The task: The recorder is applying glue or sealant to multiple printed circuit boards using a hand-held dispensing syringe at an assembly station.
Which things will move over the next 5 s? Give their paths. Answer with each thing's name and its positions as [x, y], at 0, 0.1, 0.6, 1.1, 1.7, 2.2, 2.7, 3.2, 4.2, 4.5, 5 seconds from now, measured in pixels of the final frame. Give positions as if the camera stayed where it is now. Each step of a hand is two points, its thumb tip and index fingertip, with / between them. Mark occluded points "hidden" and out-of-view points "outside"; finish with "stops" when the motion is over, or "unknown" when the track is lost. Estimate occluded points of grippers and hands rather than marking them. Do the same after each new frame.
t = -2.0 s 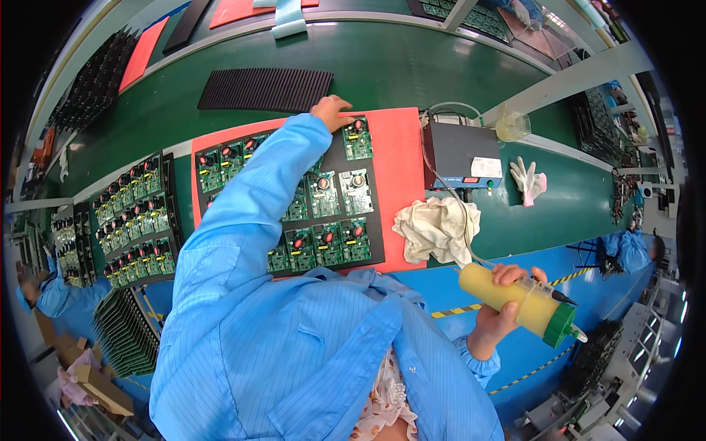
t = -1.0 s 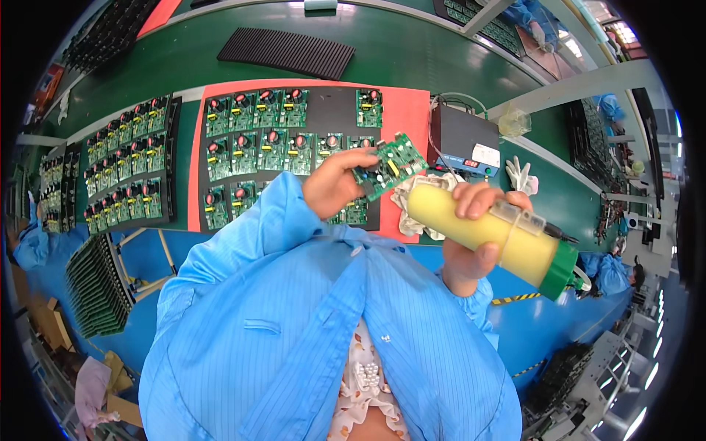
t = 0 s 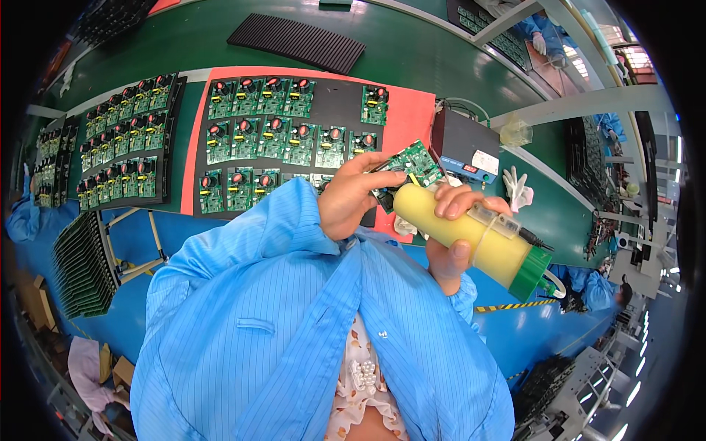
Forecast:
yellow glue syringe with green cap: [472, 237] [472, 240] [460, 259] [471, 262] [470, 264] [498, 242] [495, 240] [498, 215] [507, 231] [510, 236] [511, 244]
green circuit board: [406, 172] [405, 171] [402, 169] [404, 172] [406, 174] [413, 193] [409, 192] [406, 199] [404, 197] [404, 197] [407, 192]
left hand: [400, 176]/[398, 158] [400, 176]/[397, 158] [402, 177]/[394, 158] [402, 178]/[394, 160] [404, 178]/[393, 159] [398, 197]/[402, 166] [395, 197]/[399, 165] [393, 202]/[400, 172] unknown
right hand: [459, 249]/[492, 200] [458, 250]/[491, 201] [426, 258]/[484, 227] [451, 277]/[497, 234] [450, 275]/[501, 242] [495, 254]/[525, 211] [489, 250]/[516, 202] [490, 223]/[505, 176] unknown

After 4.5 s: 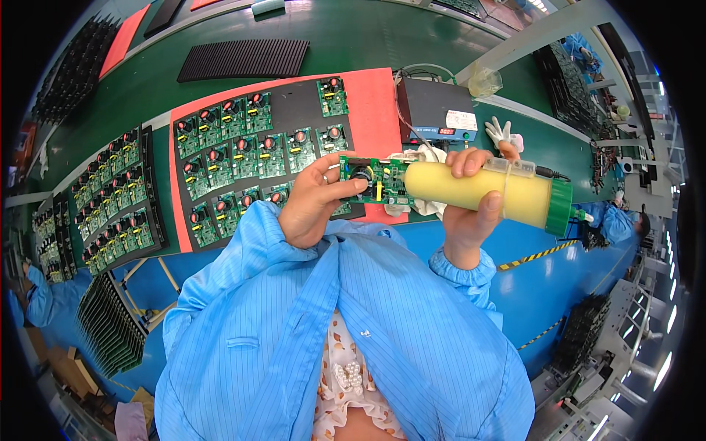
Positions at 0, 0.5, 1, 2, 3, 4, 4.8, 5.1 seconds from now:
yellow glue syringe with green cap: [489, 194] [492, 202] [483, 200] [497, 200] [504, 207] [480, 197] [466, 204] [463, 204]
green circuit board: [376, 181] [377, 175] [376, 174] [366, 164] [300, 102] stops
green circuit board: [258, 111] [258, 111] [258, 111] [258, 111] [258, 111] [370, 139] [388, 152] [385, 152]
left hand: [358, 187]/[359, 158] [361, 183]/[358, 153] [362, 186]/[356, 150] [345, 170]/[338, 140] [277, 94]/[280, 80] [349, 137]/[358, 130] [379, 153]/[380, 147] [380, 156]/[379, 147]
right hand: [500, 200]/[504, 145] [510, 214]/[510, 154] [486, 204]/[493, 154] [509, 201]/[511, 155] [519, 205]/[520, 176] [491, 219]/[501, 143] [465, 222]/[481, 159] [462, 223]/[479, 159]

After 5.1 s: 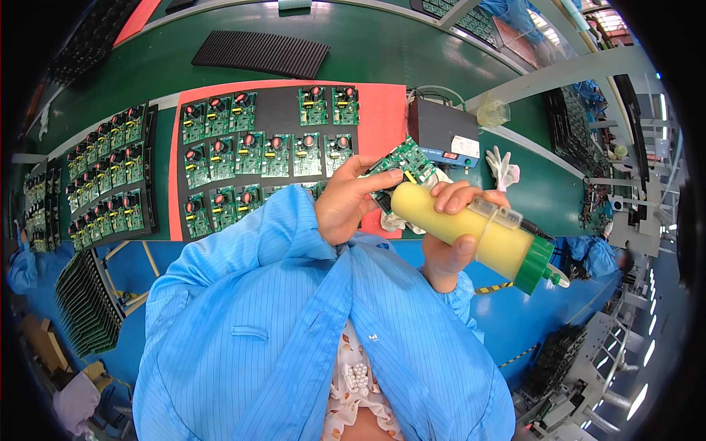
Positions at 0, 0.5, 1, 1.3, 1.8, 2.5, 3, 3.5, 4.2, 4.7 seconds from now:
yellow glue syringe with green cap: [472, 233] [469, 242] [465, 252] [453, 266] [469, 259] [496, 254] [485, 240] [489, 220] hidden hidden
green circuit board: [399, 171] [397, 173] [394, 174] [393, 173] [395, 176] [401, 193] [406, 196] [405, 202] [403, 204] hidden
left hand: [394, 174]/[392, 165] [396, 178]/[391, 166] [393, 182]/[385, 166] [395, 182]/[383, 171] [393, 181]/[384, 168] [388, 198]/[388, 169] [393, 206]/[394, 174] [387, 209]/[388, 178] [381, 208]/[383, 178] unknown

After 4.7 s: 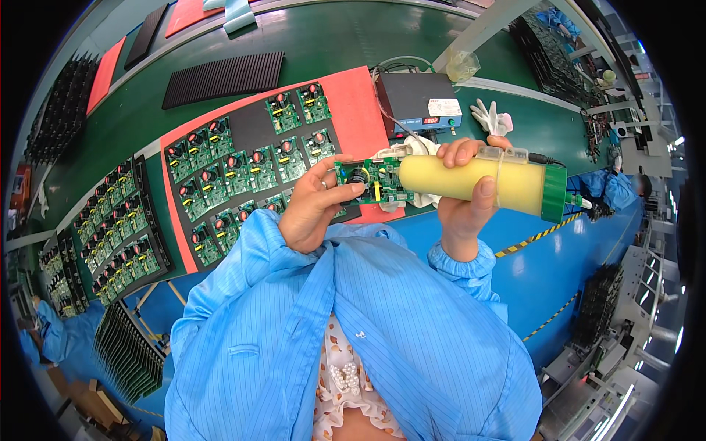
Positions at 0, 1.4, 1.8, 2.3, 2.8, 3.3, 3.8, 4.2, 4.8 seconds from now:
yellow glue syringe with green cap: hidden [485, 189] [490, 187] [489, 197] [479, 181] [471, 185] [447, 196] [438, 206] [438, 206]
green circuit board: hidden [361, 176] [284, 118] [252, 122] stops
green circuit board: [221, 137] [221, 137] [221, 137] [224, 140] [226, 143] [265, 107] [355, 162] [366, 167] [360, 163]

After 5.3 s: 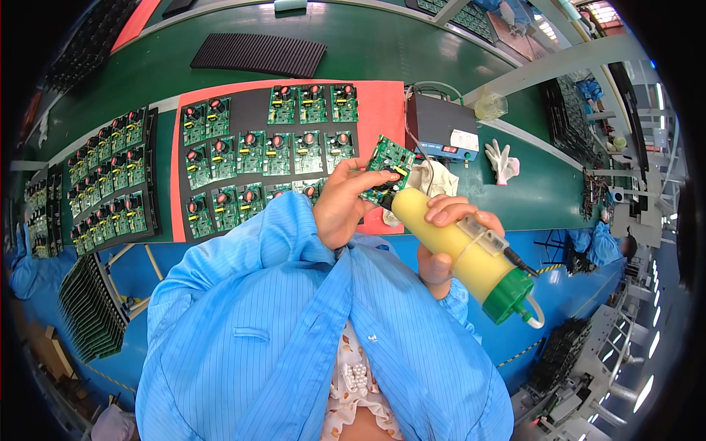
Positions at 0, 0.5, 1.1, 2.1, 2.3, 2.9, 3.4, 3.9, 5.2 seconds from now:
yellow glue syringe with green cap: [461, 252] [478, 247] [496, 241] [485, 222] [483, 210] [500, 221] stops
green circuit board: [387, 172] [388, 172] [397, 190] [402, 196] [401, 199] [400, 198] [399, 196] [400, 189] [370, 167]
left hand: [382, 178]/[375, 161] [382, 177]/[375, 161] [378, 189]/[378, 164] [380, 196]/[383, 172] [379, 199]/[380, 175] [377, 200]/[376, 173] [376, 197]/[376, 171] [375, 195]/[372, 166] [340, 166]/[342, 146]

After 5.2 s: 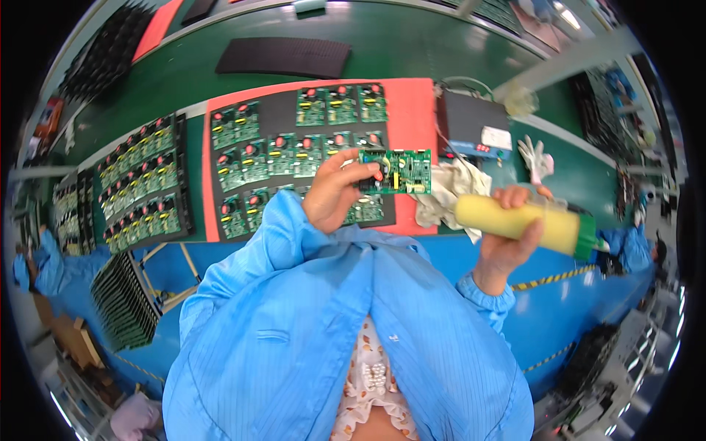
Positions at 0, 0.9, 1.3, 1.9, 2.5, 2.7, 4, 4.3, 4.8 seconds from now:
yellow glue syringe with green cap: [525, 224] [508, 216] [499, 208] [495, 207] [494, 225] [492, 228] [490, 253] [491, 251] [508, 260]
green circuit board: [395, 172] [273, 112] stops
green circuit board: [247, 121] [247, 121] [237, 121] [322, 129] [411, 177] [416, 179] [410, 171] [409, 171] [423, 172]
left hand: [368, 170]/[369, 149] [277, 102]/[284, 90] [247, 117]/[251, 105] [325, 126]/[335, 121] [405, 175]/[405, 163] [410, 178]/[410, 164] [413, 177]/[404, 163] [413, 177]/[404, 163] [408, 182]/[402, 161]
right hand: [539, 223]/[541, 187] [524, 212]/[526, 182] [515, 201]/[515, 171] [511, 216]/[511, 151] [493, 239]/[506, 179] [490, 243]/[506, 182] [469, 266]/[513, 214] [473, 259]/[515, 213] [498, 277]/[539, 225]

